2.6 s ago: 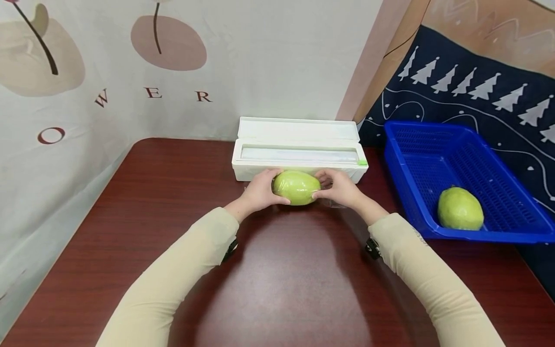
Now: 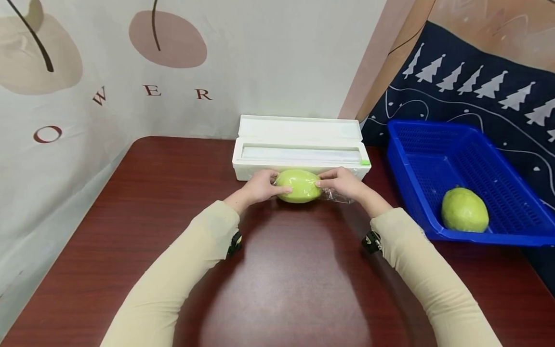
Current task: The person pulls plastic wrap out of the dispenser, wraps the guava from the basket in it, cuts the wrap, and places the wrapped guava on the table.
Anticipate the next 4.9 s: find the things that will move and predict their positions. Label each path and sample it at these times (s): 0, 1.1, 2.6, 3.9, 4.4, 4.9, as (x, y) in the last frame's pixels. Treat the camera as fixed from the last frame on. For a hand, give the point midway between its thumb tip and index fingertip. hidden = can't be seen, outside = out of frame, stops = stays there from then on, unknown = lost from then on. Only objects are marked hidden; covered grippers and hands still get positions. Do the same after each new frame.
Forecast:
right hand: (309, 181) (304, 184) (304, 189) stops

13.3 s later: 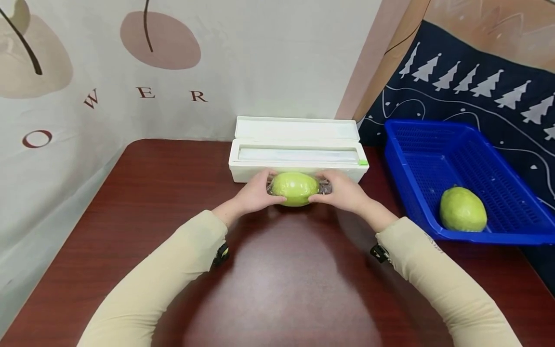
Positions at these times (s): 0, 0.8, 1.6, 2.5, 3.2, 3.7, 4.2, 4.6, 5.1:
clear plastic wrap sheet: (295, 184) (296, 185) (297, 187) (269, 194) stops
left hand: (274, 186) (274, 191) (275, 177) (340, 154) (355, 159) (355, 162) (354, 162) (352, 162) (347, 162)
right hand: (303, 190) (306, 193) (321, 174) (349, 159) stops

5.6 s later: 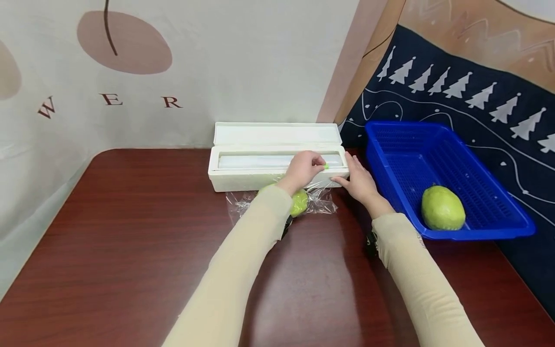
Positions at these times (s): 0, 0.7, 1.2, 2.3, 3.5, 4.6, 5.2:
small green slide cutter: (326, 167) (314, 167) (314, 167) (290, 168) (249, 169) stops
left hand: (318, 167) (306, 168) (305, 168) (282, 168) (239, 169) (236, 170) (234, 170)

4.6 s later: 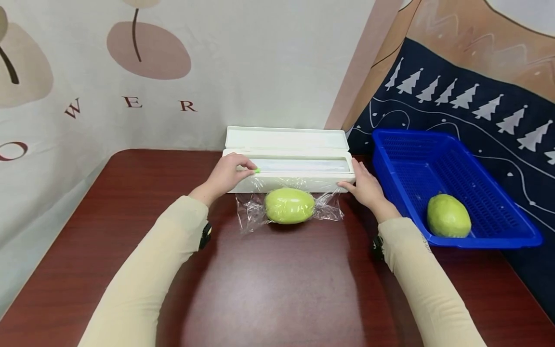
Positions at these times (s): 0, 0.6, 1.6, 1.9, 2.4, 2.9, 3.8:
clear plastic wrap sheet: (290, 201) (290, 201) (290, 201) (290, 201) (286, 210) (287, 214) (290, 223)
small green slide cutter: (257, 172) (255, 171) (225, 169) stops

